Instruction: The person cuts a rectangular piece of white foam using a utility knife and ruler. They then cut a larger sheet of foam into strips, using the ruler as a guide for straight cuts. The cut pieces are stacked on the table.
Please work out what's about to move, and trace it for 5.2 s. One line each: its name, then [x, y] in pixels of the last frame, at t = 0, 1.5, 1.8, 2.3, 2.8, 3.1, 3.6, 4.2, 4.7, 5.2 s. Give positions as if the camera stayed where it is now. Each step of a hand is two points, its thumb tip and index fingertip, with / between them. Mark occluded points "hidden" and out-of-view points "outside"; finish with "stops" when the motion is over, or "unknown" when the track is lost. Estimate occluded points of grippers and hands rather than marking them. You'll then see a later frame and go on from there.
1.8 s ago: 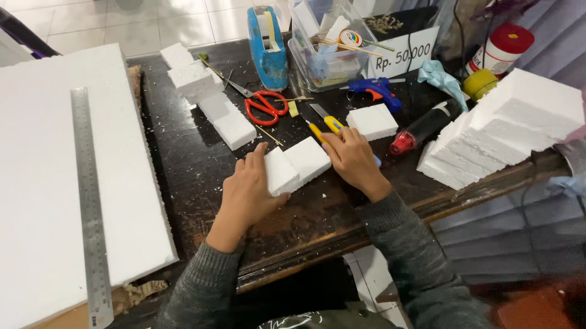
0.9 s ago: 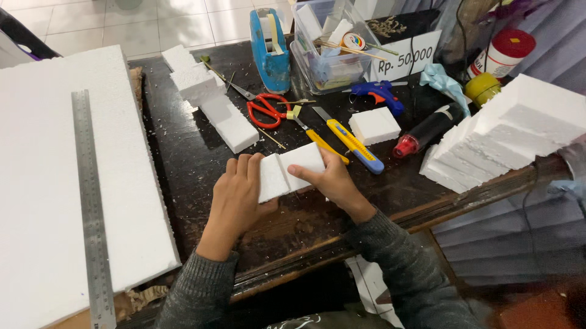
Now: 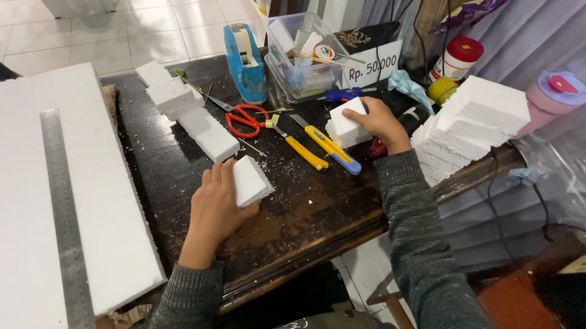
small white foam block: [349, 116] hidden hidden [360, 119] hidden hidden hidden hidden hidden hidden
small white foam block: [249, 181] [366, 107] [362, 109] [344, 94] [368, 109] [362, 111] [365, 109] [361, 110] [352, 110] [352, 110]
left hand: [257, 203]/[233, 164] [366, 136]/[352, 94] [362, 137]/[346, 95] [360, 117]/[330, 76] [372, 134]/[356, 90] [365, 137]/[349, 96] [381, 124]/[354, 83] [363, 126]/[340, 88] [351, 133]/[327, 94] [290, 163]/[276, 129]
right hand: [340, 111]/[355, 102] [412, 140]/[410, 136] [412, 142]/[411, 138] [400, 140]/[398, 136] [396, 155]/[409, 153] [492, 133]/[512, 120] [487, 123]/[502, 105] [451, 141]/[502, 107] [419, 156]/[507, 130] [318, 167]/[318, 151]

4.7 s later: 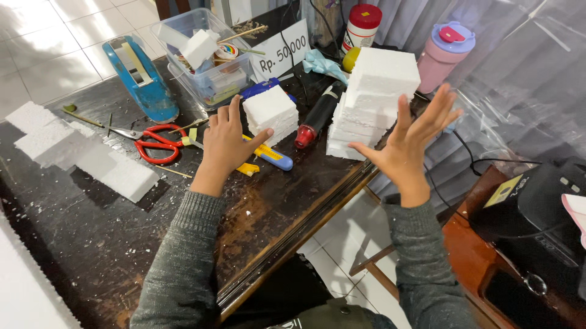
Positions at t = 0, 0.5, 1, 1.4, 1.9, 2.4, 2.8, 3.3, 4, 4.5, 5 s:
long white foam strip: [84, 154] [84, 154] [84, 154] [84, 154] [84, 154] [84, 154] [84, 154] [84, 154] [106, 187] [99, 190] [110, 173]
small stack of white foam offcuts: [50, 144] [50, 144] [50, 144] [50, 144] [50, 144] [50, 144] [50, 144] [68, 174] [146, 131] [138, 137] [138, 137]
left hand: [271, 131]/[236, 96] [220, 178]/[195, 146] [193, 190]/[166, 165] [188, 192]/[163, 168] [144, 210]/[136, 204] [116, 212]/[84, 197] [19, 198]/[17, 206] [22, 202]/[30, 188] [18, 200]/[29, 188] [43, 276]/outside outside
right hand: [342, 138]/[403, 99] [246, 177]/[239, 161] [238, 124]/[263, 65] [250, 125]/[262, 63] [134, 210]/[127, 183] [119, 204]/[111, 158] [116, 257]/[121, 172] [63, 164]/[88, 152] [139, 110]/[156, 90] [66, 228]/[119, 182] [87, 201]/[122, 176]

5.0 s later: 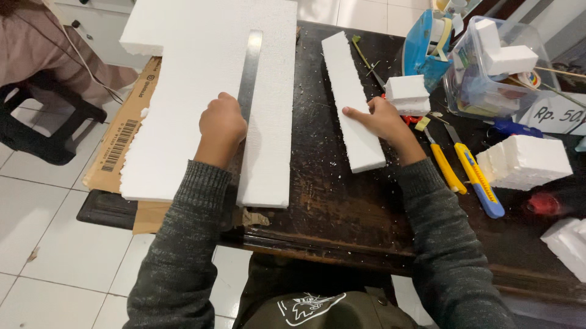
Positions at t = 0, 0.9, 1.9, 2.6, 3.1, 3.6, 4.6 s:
long white foam strip: [353, 102] [414, 64] [304, 68] [311, 93] [298, 78] [300, 82] [302, 86]
long steel ruler: [244, 114] [337, 121] [351, 122] stops
large white foam sheet: [212, 99] [212, 99] [232, 97] [241, 144] [254, 136] stops
left hand: [230, 119]/[225, 109] [341, 122]/[334, 124] [191, 81]/[143, 84] [218, 155]/[185, 136] [309, 60]/[270, 43] [294, 72]/[271, 47] [276, 10]/[270, 10]
right hand: [345, 111]/[367, 112] [406, 71]/[410, 82] [305, 66]/[298, 81] [312, 90]/[318, 108] [297, 81]/[308, 99] [313, 80]/[307, 76] [307, 83]/[297, 86]

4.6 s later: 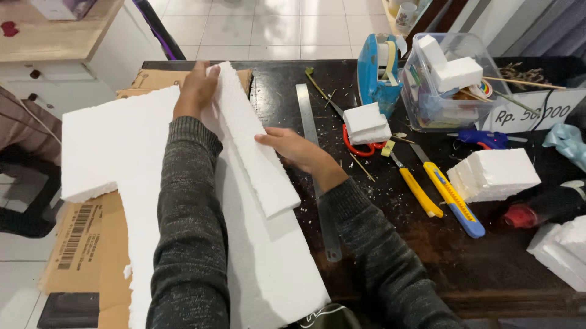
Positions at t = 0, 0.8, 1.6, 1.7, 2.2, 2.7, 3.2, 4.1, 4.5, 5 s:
long white foam strip: [253, 139] [271, 127] [271, 127] [270, 127] [258, 133] [255, 145] [247, 149] stops
long steel ruler: [316, 169] [316, 169] [316, 169] [316, 169] [316, 169] [316, 169] [318, 159] [271, 131] [267, 137] [262, 148]
left hand: [215, 67]/[211, 65] [230, 62]/[235, 68] [236, 61]/[231, 80] [234, 56]/[218, 58] [271, 185]/[273, 156] [271, 191]/[275, 165] [267, 188]/[274, 164] [262, 189]/[273, 164] [262, 191]/[264, 164] [266, 192]/[265, 160]
right hand: [256, 137]/[250, 137] [275, 125]/[284, 123] [274, 126]/[267, 130] [273, 126]/[268, 127] [270, 128]/[269, 133] [313, 146]/[320, 145] [320, 162]/[330, 147] [278, 132]/[278, 120] [275, 137]/[273, 127] [275, 144]/[267, 130]

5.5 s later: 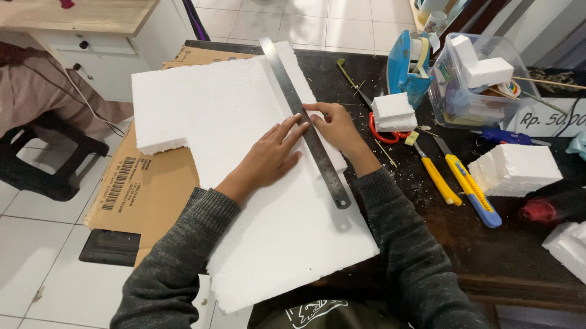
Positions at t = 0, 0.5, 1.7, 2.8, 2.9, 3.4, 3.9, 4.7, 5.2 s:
long white foam strip: [309, 103] [309, 103] [307, 108] [306, 104] [305, 105] [305, 105] [305, 104] [340, 93] [293, 55]
long steel ruler: [303, 120] [301, 122] [288, 145] [288, 139] [288, 139] [288, 138] stops
left hand: [298, 152]/[309, 125] [296, 146]/[313, 134] [291, 146]/[279, 117] [291, 138]/[279, 110] [291, 137]/[278, 110] [289, 135]/[278, 110] [290, 139]/[278, 110] [291, 139]/[280, 113] [296, 141]/[283, 113]
right hand: [309, 117]/[299, 103] [309, 118]/[301, 102] [304, 121]/[302, 104] [304, 117]/[302, 101] [305, 118]/[303, 102] [306, 119]/[303, 103] [301, 121]/[302, 104] [321, 118]/[336, 94] [376, 125]/[386, 115]

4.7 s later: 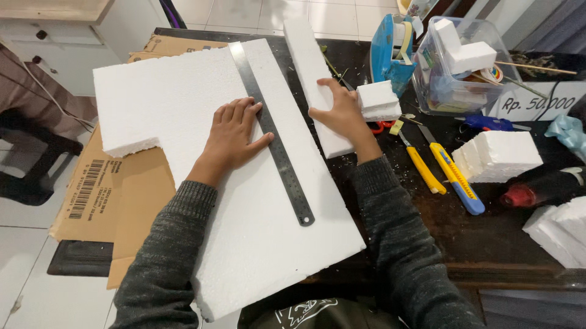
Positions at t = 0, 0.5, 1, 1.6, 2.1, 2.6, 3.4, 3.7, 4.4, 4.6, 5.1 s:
yellow utility knife: [422, 168] [422, 168] [428, 160] [267, 55] [258, 50] [251, 49] [252, 54] [255, 51] [257, 56] [254, 59] [257, 62]
long white foam strip: [320, 87] [263, 45] stops
right hand: [303, 111]/[318, 85] [360, 117]/[370, 106] [424, 168]/[432, 165] [272, 57]/[270, 49] [262, 51]/[261, 47] [258, 53]/[257, 54] [261, 56]/[260, 60] [266, 55]/[265, 59] [270, 59]/[269, 65] [265, 62]/[264, 68] [269, 64]/[267, 71]

